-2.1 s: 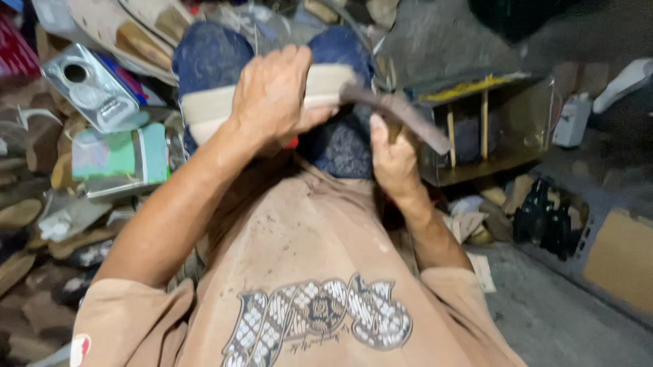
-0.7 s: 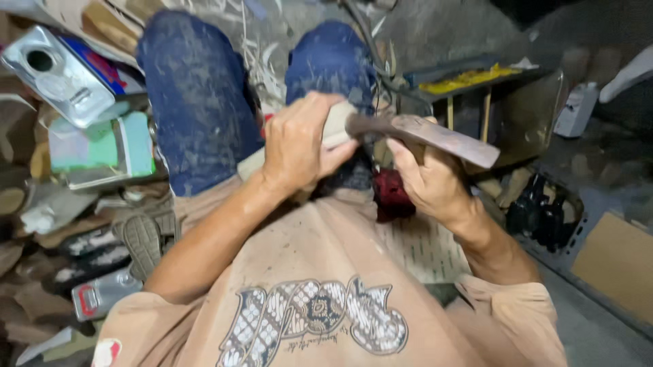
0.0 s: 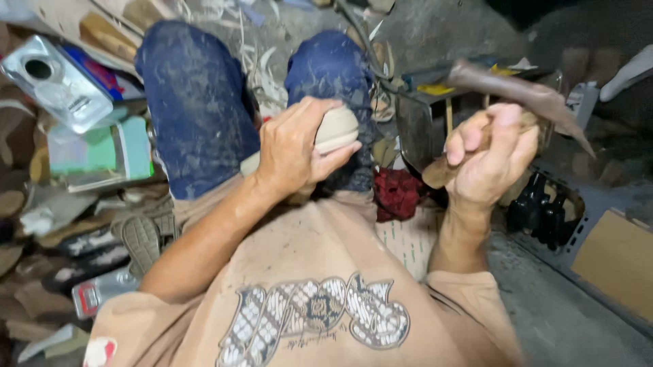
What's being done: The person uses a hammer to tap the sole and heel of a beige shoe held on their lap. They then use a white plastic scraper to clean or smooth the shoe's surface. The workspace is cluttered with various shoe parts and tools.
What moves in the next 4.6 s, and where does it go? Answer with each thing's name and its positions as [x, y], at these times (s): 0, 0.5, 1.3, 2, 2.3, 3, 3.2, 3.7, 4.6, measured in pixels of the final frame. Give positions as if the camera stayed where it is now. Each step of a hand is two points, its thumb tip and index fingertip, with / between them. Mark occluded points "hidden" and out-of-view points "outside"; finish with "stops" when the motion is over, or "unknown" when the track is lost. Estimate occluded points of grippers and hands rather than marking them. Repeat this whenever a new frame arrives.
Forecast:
beige slip-on shoe on a wooden last: [318, 135] [303, 146] [295, 143] [301, 134] [294, 166] [286, 188] [287, 182] [273, 179] [270, 177]
cobbler's hammer: [515, 102] [445, 100] [400, 64] [418, 114] [432, 114] [409, 121] [415, 122] [409, 163] [384, 142]
left hand: [358, 150]/[343, 112] [340, 127]/[332, 85] [305, 98]/[309, 86] [312, 84]/[312, 74] [294, 86]/[296, 78] [267, 129]/[275, 97] [265, 106]/[285, 84] [314, 120]/[325, 122] [312, 126]/[328, 124]
right hand: [516, 119]/[492, 120] [433, 114]/[422, 118] [374, 86]/[382, 123] [411, 133]/[372, 165] [421, 124]/[408, 127] [394, 133]/[388, 133] [402, 136]/[392, 134] [376, 171]/[383, 133] [346, 152]/[350, 133]

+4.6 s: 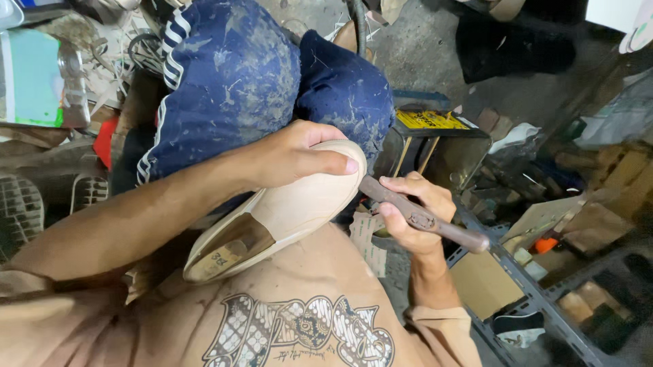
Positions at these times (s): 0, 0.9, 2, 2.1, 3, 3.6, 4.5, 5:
beige slip-on shoe on a wooden last: [286, 209] [281, 214] [281, 219] [281, 218] [318, 187] [317, 184] [304, 182] [319, 152]
cobbler's hammer: [420, 216] [427, 212] [427, 169] [430, 155] [546, 177] [529, 159] [438, 196] [425, 141]
left hand: [353, 175]/[356, 168] [345, 184]/[352, 168] [345, 192]/[350, 172] [344, 189]/[350, 172] [355, 142]/[364, 117] [353, 142]/[360, 112] [295, 235]/[278, 152] [313, 202]/[284, 125]
right hand: [379, 211]/[384, 190] [383, 209]/[389, 179] [371, 181]/[371, 172] [374, 174]/[372, 164] [531, 195]/[507, 184] [524, 172]/[491, 160] [423, 201]/[422, 193] [398, 160]/[381, 179]

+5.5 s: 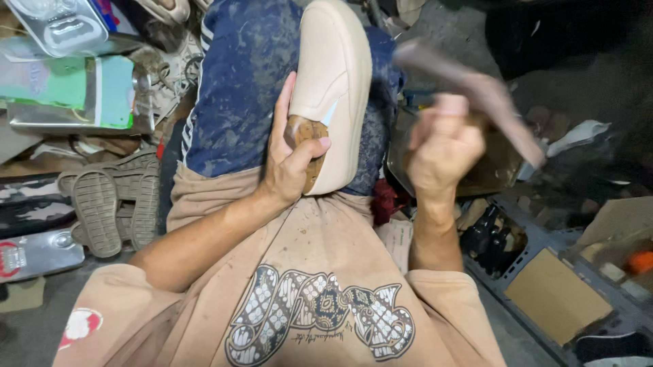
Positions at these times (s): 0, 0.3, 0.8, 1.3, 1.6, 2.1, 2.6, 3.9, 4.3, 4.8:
beige slip-on shoe on a wooden last: [329, 98] [336, 97] [333, 95] [340, 96] [336, 88] [339, 89] [341, 70] [337, 68] [343, 67] [352, 131]
cobbler's hammer: [471, 92] [422, 120] [410, 147] [419, 169] [417, 177] [414, 195] [495, 219] [416, 150] [424, 103] [426, 160]
left hand: [317, 164]/[282, 100] [330, 147]/[294, 79] [329, 135]/[292, 74] [338, 125]/[296, 70] [334, 123]/[290, 69] [328, 100]/[323, 99] [344, 94]/[291, 34] [339, 92]/[299, 28] [339, 88]/[309, 22] [315, 236]/[297, 153]
right hand: [454, 105]/[408, 135] [405, 129]/[389, 163] [390, 159]/[392, 138] [398, 179]/[393, 160] [402, 186]/[396, 181] [400, 196]/[399, 190] [507, 255]/[489, 213] [376, 144]/[378, 124] [380, 122]/[372, 109] [415, 166]/[420, 166]

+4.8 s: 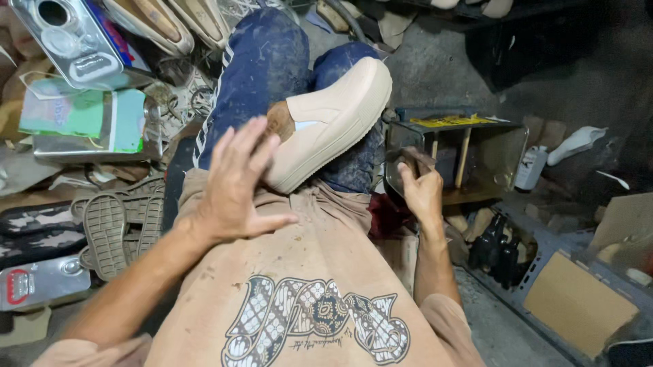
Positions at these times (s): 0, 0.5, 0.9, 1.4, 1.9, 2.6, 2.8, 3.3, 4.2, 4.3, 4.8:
beige slip-on shoe on a wooden last: [326, 124] [297, 105] [313, 99] [310, 100] [309, 106] [292, 101] [296, 104] [296, 108] [299, 103] [298, 98] [305, 102]
cobbler's hammer: [413, 165] [440, 150] [558, 231] [422, 144] [451, 140] [343, 131] [313, 140] [359, 162] [401, 124] [430, 135] [325, 128]
left hand: [301, 226]/[277, 145] [261, 125]/[262, 80] [276, 93]/[286, 72] [271, 92]/[275, 72] [215, 89]/[272, 75] [202, 78]/[268, 75] [202, 80]/[274, 74] [200, 88]/[268, 80] [198, 77]/[252, 56] [194, 74]/[258, 69] [204, 87]/[261, 84]
right hand: [402, 171]/[408, 172] [423, 162]/[423, 151] [537, 255]/[545, 217] [403, 153]/[394, 173] [408, 166]/[397, 175] [322, 146]/[327, 119] [287, 141]/[269, 109] [337, 163]/[334, 187] [382, 139]/[386, 127] [402, 144]/[393, 151] [305, 139]/[298, 127]

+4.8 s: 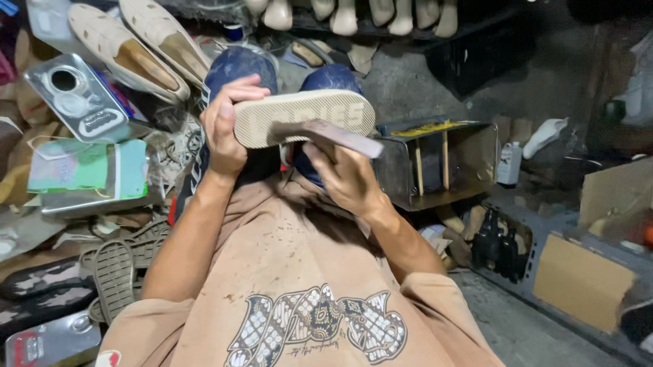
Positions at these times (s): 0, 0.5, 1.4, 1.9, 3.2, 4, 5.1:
beige slip-on shoe on a wooden last: [304, 116] [322, 191] [304, 106] [305, 110] [313, 92] [310, 86] [315, 147]
cobbler's hammer: [324, 135] [467, 198] [386, 169] [390, 152] [385, 145] [377, 120] [384, 183]
left hand: [221, 113]/[265, 108] [301, 226]/[321, 175] [302, 100]/[293, 101] [308, 111]/[290, 110] [316, 115]/[281, 81] [318, 116]/[284, 82] [320, 131]/[293, 100]
right hand: [309, 146]/[301, 138] [508, 223]/[473, 190] [359, 163]/[362, 144] [355, 152]/[355, 140] [351, 152]/[350, 139] [342, 132]/[340, 124] [356, 181]/[356, 165]

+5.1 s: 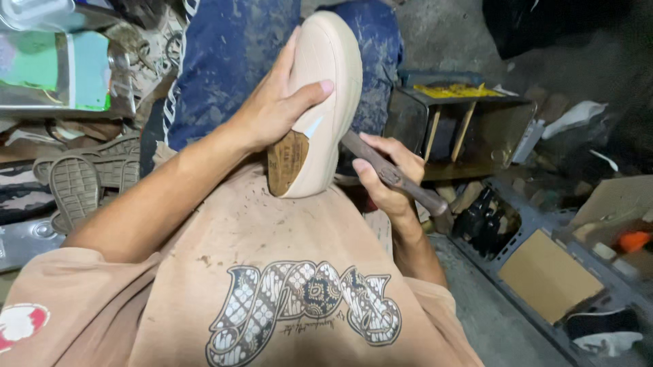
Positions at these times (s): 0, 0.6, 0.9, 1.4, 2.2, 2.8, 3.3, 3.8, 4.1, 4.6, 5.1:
beige slip-on shoe on a wooden last: [318, 107] [321, 104] [316, 101] [318, 96] [313, 102] [318, 99] [319, 97] [320, 87] [318, 75] [355, 85] [308, 58]
cobbler's hammer: [393, 174] [399, 140] [403, 148] [412, 117] [425, 100] [422, 122] [433, 100] [448, 73] [446, 73] [550, 78] [453, 137]
left hand: [329, 91]/[302, 33] [331, 90]/[304, 31] [330, 92]/[298, 30] [335, 93]/[304, 29] [341, 91]/[312, 26] [347, 96]/[324, 25] [344, 100]/[324, 25] [343, 85]/[324, 21] [338, 63]/[326, 20] [342, 151]/[394, 7] [375, 112]/[384, 12]
right hand: [361, 165]/[365, 142] [353, 137]/[354, 128] [365, 140]/[369, 117] [361, 120]/[362, 106] [375, 111]/[372, 95] [376, 113]/[386, 90] [383, 100]/[389, 72] [388, 87]/[388, 64] [388, 75]/[393, 52] [517, 82]/[502, 58] [419, 120]/[435, 92]

